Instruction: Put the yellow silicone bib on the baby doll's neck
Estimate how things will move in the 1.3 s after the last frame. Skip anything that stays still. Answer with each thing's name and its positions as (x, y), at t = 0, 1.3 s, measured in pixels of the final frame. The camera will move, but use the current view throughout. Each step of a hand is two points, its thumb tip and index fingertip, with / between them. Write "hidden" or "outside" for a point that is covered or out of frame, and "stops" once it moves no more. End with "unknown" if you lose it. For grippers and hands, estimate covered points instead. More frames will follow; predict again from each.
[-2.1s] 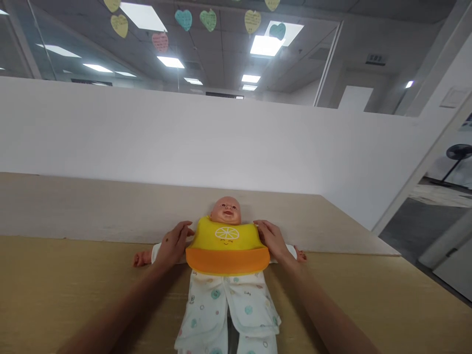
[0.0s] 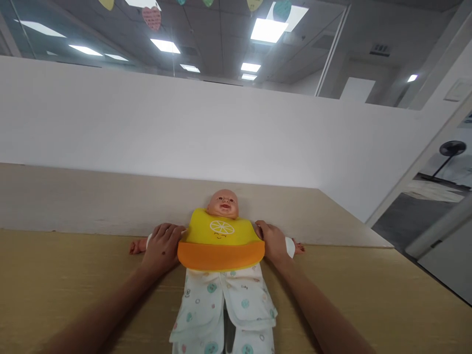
left hand: (182, 241)/(186, 234) (207, 202)/(209, 207)
right hand: (262, 237)/(256, 231) (240, 206)/(237, 210)

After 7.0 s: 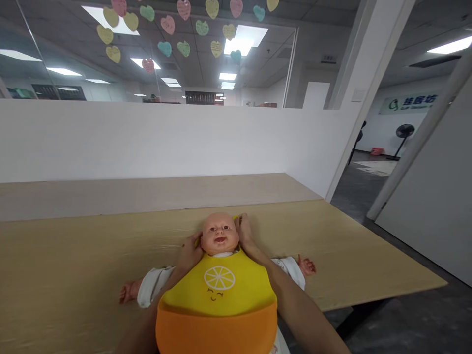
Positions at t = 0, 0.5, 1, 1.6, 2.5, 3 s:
left hand: (200, 247)/(208, 234) (199, 251)/(208, 236) (199, 251)/(208, 237) (199, 250)/(208, 239) (201, 237)/(202, 228) (203, 249)/(207, 239)

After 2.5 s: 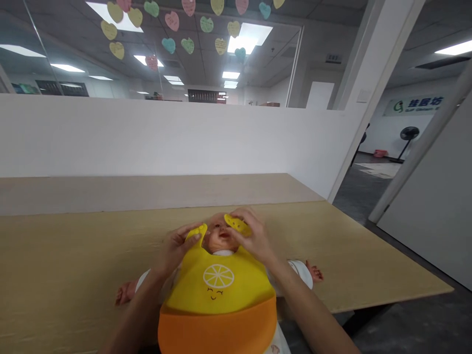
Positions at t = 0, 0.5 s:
left hand: (202, 235)/(203, 227) (204, 249)/(208, 238)
right hand: (229, 229)/(229, 218) (205, 258)/(199, 244)

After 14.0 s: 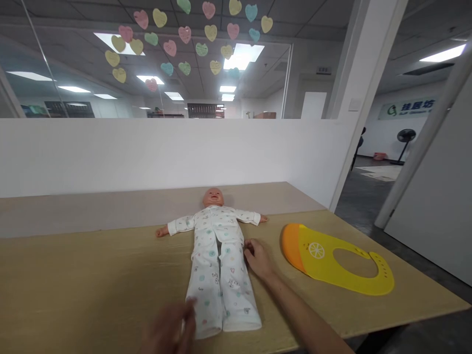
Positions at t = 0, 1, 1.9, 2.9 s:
yellow silicone bib with orange pocket: (330, 258) (330, 258) (330, 258) (285, 230)
left hand: (190, 324)/(198, 302) (172, 231)/(176, 223) (184, 249)/(186, 243) unknown
right hand: (248, 252)/(242, 248) (258, 222)/(252, 217) (431, 281)/(434, 279) (295, 209)/(287, 196)

